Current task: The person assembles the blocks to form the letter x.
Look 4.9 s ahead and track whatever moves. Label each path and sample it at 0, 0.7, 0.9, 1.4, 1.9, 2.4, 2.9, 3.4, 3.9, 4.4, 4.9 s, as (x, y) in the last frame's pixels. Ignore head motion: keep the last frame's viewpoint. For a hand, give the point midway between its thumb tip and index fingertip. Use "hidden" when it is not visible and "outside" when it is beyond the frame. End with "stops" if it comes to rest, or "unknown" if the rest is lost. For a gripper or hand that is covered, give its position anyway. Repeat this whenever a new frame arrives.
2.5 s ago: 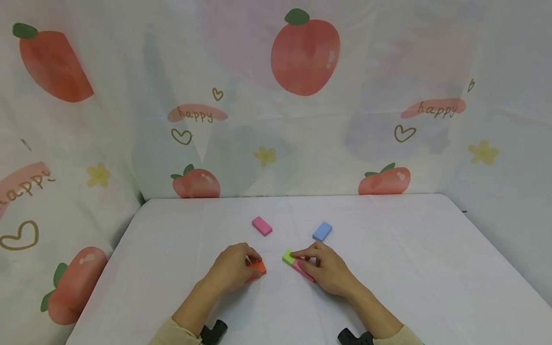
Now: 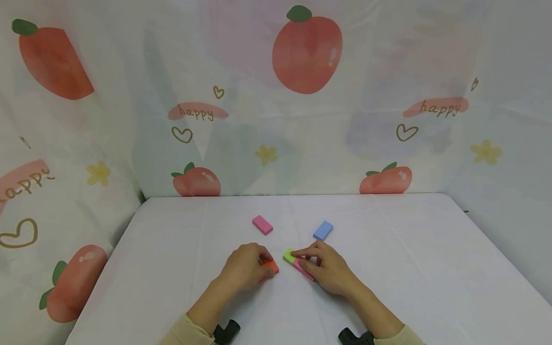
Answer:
orange block: (271, 268) (273, 268) (274, 268) (276, 268) (277, 268) (280, 268) stops
left hand: (283, 267) (286, 268) (286, 267) (288, 268) (290, 267) (292, 266) stops

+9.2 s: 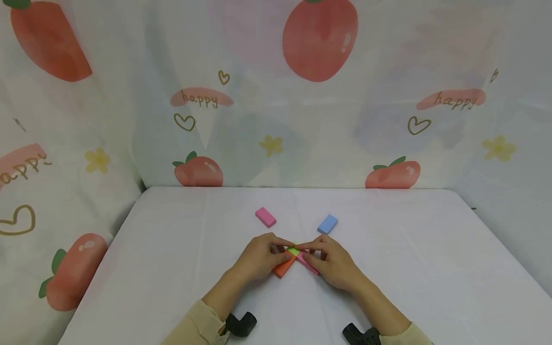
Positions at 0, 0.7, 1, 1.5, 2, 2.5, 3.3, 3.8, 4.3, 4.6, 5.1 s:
right hand: (310, 252) (311, 250) (312, 248) (315, 245) (318, 241) (321, 237) (325, 233) (328, 229) (332, 225) (335, 223) (338, 219)

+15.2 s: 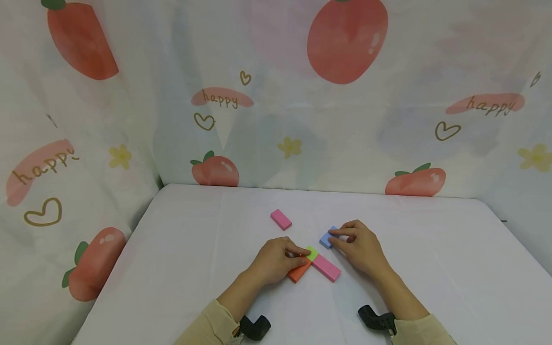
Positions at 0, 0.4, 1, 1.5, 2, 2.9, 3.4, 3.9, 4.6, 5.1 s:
right hand: (339, 235) (338, 236) (337, 237) (336, 237) (334, 238) (331, 239) stops

